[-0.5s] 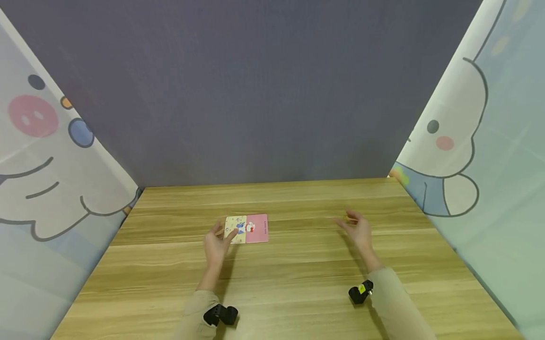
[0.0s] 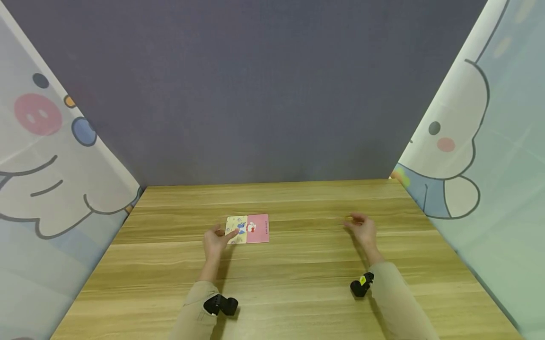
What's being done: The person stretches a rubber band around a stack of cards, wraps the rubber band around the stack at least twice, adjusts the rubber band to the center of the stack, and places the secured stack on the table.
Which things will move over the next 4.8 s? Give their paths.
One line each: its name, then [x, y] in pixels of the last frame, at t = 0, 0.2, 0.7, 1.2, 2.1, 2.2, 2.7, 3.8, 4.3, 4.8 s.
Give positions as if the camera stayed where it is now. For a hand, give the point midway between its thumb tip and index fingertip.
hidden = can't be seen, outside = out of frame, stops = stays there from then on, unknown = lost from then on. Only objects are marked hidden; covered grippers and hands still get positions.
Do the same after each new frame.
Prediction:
stack of pink and yellow cards: [248, 229] [248, 229] [247, 228] [247, 229] [247, 229] [248, 229] [250, 228] [257, 229] [268, 230] [274, 231]
thin orange rubber band: [349, 217] [350, 217] [349, 218] [349, 220] [349, 221] [349, 222] [345, 223] [327, 232] [322, 229] [320, 225]
left hand: [224, 232] [226, 233] [230, 237] [231, 238] [233, 242] [234, 242] [230, 232] [234, 232] [245, 234] [249, 235]
right hand: [351, 223] [353, 223] [351, 224] [351, 226] [352, 225] [352, 224] [345, 224] [331, 226] [326, 224] [326, 222]

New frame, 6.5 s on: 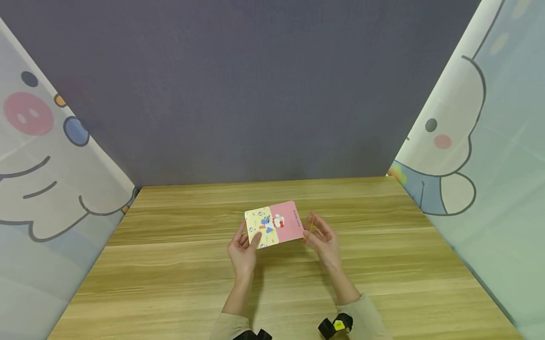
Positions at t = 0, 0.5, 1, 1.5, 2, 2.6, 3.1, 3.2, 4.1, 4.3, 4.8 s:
stack of pink and yellow cards: [274, 224] [278, 227] [282, 233] [285, 239] [289, 244] [290, 249] [288, 252] [288, 252] [276, 241] [276, 239] [274, 233]
thin orange rubber band: [310, 226] [305, 227] [303, 235] [305, 233] [307, 230] [309, 241] [305, 249] [305, 250] [294, 241] [293, 240] [292, 234]
left hand: [250, 230] [254, 232] [258, 236] [262, 240] [266, 243] [267, 245] [265, 247] [265, 247] [253, 239] [252, 237] [247, 235]
right hand: [309, 226] [305, 225] [303, 220] [305, 205] [310, 194] [299, 198] [297, 218] [296, 222] [297, 230] [299, 233] [295, 240]

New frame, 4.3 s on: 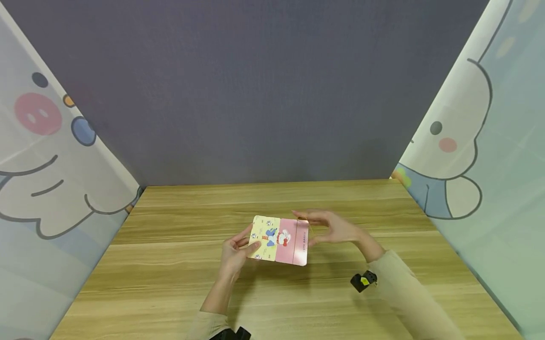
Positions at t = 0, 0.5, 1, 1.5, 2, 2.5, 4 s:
stack of pink and yellow cards: [278, 240] [277, 234] [274, 230] [275, 228] [274, 224] [275, 223] [280, 224]
thin orange rubber band: [295, 241] [294, 235] [292, 228] [293, 226] stops
left hand: [254, 238] [250, 236] [246, 234] [247, 233] [248, 228] [250, 226] [255, 228]
right hand: [302, 234] [298, 241] [293, 244] [296, 238] [309, 226] [304, 237] [289, 248]

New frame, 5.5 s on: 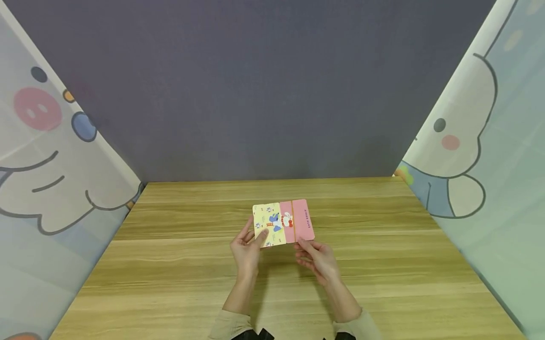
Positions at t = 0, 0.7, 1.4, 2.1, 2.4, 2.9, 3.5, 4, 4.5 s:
stack of pink and yellow cards: [283, 223] [285, 223] [284, 224] [286, 226] [287, 227] [288, 226] [292, 228] stops
right hand: [296, 247] [288, 253] [308, 233] [300, 205] [297, 207] [296, 211] stops

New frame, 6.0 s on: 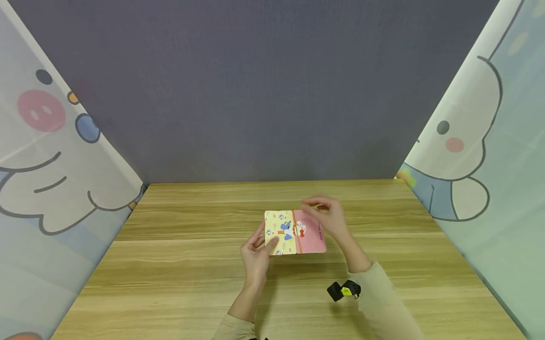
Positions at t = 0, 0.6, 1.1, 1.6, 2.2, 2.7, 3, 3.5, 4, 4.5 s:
stack of pink and yellow cards: [294, 232] [287, 228] [284, 224] [287, 224] [289, 225] [289, 224] [289, 225] [287, 226] [289, 226] [291, 222]
thin orange rubber band: [296, 232] [289, 228] [287, 224] [289, 224] [290, 225] [289, 224] [289, 225] [288, 226] [289, 226] [291, 222]
left hand: [269, 234] [262, 230] [259, 227] [261, 228] [263, 228] [264, 228] [264, 228] [262, 229] [264, 228] [268, 224]
right hand: [303, 207] [306, 227] [306, 248] [300, 254] [289, 253] [288, 257] [298, 252] [319, 230] [316, 224] [314, 223]

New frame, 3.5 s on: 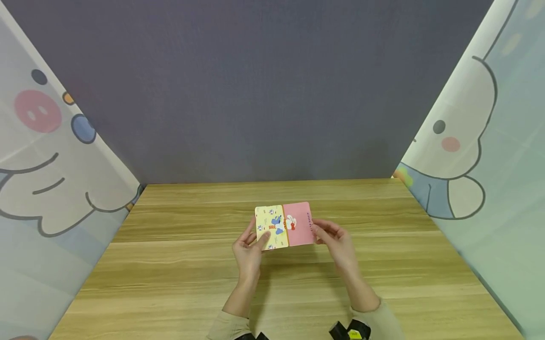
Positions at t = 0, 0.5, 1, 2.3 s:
right hand: [317, 230] [313, 223] [311, 223] [305, 223]

